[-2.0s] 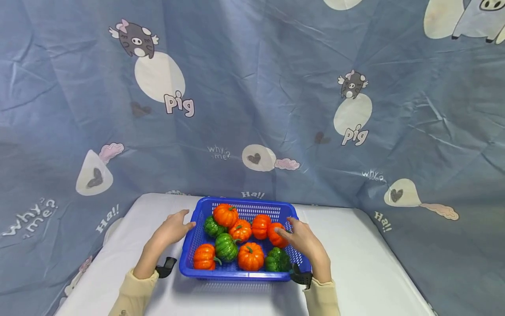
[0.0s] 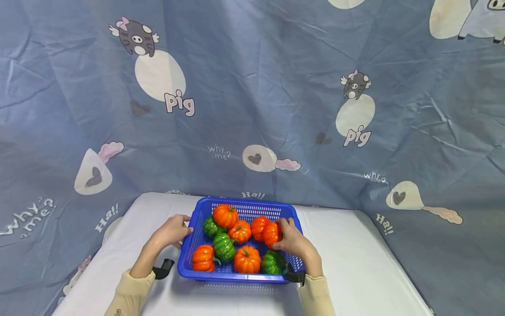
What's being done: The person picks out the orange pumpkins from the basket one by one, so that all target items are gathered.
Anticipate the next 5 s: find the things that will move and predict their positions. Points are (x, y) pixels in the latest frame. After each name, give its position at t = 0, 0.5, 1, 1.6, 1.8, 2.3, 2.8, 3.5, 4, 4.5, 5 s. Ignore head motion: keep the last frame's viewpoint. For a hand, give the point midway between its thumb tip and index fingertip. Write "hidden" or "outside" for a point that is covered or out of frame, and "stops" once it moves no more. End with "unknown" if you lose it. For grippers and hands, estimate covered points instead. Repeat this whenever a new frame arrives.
orange toy pumpkin: (272, 234) (273, 235) (275, 233) (296, 222) (311, 219) (329, 223) (323, 232) (320, 237) stops
right hand: (268, 233) (269, 235) (272, 230) (295, 221) (309, 218) (328, 223) (322, 232) (320, 233) (315, 218) (280, 217) (258, 229)

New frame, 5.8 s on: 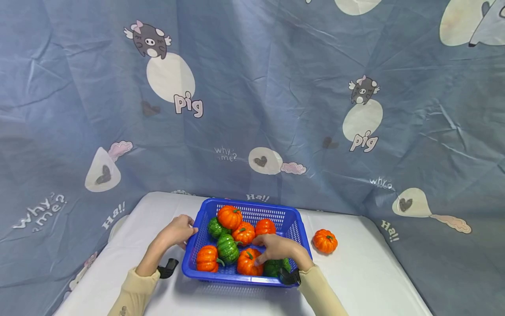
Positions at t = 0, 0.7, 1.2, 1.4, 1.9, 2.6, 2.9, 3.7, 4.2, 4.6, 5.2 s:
orange toy pumpkin: (249, 262) (249, 264) (250, 261) (253, 260) (267, 249) (331, 226) (347, 231) (349, 248) stops
right hand: (249, 254) (246, 263) (249, 259) (251, 257) (267, 246) (328, 227) (345, 233) (348, 249) (348, 240) (315, 227) (264, 224)

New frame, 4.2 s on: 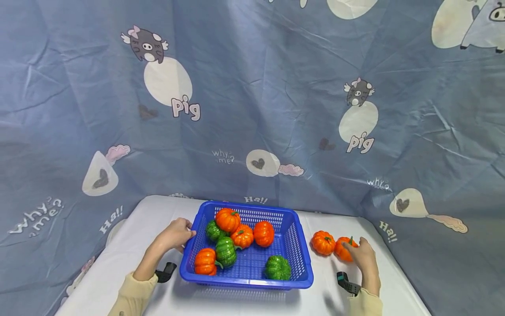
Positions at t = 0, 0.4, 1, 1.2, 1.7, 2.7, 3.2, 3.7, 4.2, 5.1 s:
orange toy pumpkin: (264, 233) (264, 233) (264, 233) (263, 234) (269, 234) (288, 227) (352, 225) (380, 251) (371, 255) (371, 256)
right hand: (346, 241) (313, 228) (262, 226) (254, 228) (264, 233) (285, 224) (349, 226) (379, 253) (368, 261) (330, 223)

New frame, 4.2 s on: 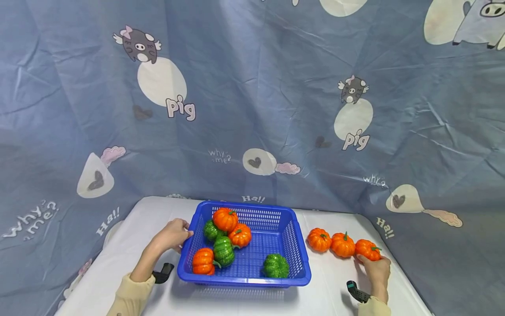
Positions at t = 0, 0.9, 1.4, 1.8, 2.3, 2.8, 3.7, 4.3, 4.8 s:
orange toy pumpkin: (240, 235) (240, 235) (240, 235) (240, 235) (239, 235) (238, 235) (252, 234) (297, 226) (333, 243)
right hand: (365, 257) (327, 220) (280, 221) (256, 221) (239, 227) (235, 238) (251, 231) (295, 225) (331, 242)

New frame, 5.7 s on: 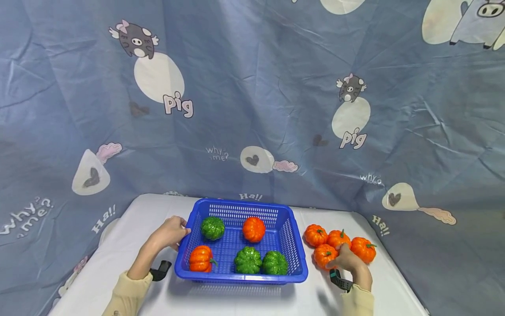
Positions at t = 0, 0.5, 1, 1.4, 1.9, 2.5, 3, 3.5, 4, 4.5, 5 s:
orange toy pumpkin: (253, 230) (253, 230) (253, 230) (253, 230) (253, 231) (257, 237) (268, 228) (294, 232) (337, 241) (355, 262) (351, 264)
right hand: (326, 258) (321, 241) (283, 223) (261, 225) (251, 227) (254, 238) (266, 230) (291, 233) (333, 245) (352, 264) (347, 269)

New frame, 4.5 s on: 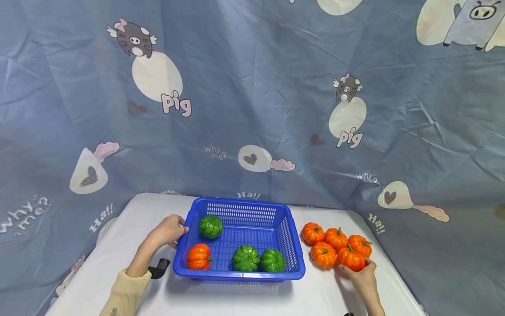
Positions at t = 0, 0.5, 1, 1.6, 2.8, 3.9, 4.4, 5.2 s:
orange toy pumpkin: (199, 257) (199, 257) (199, 257) (199, 257) (198, 257) (202, 247) (215, 243) (344, 239)
right hand: (349, 262) (344, 266) (347, 254) (299, 232) (200, 250) (199, 248) (211, 241) (339, 239)

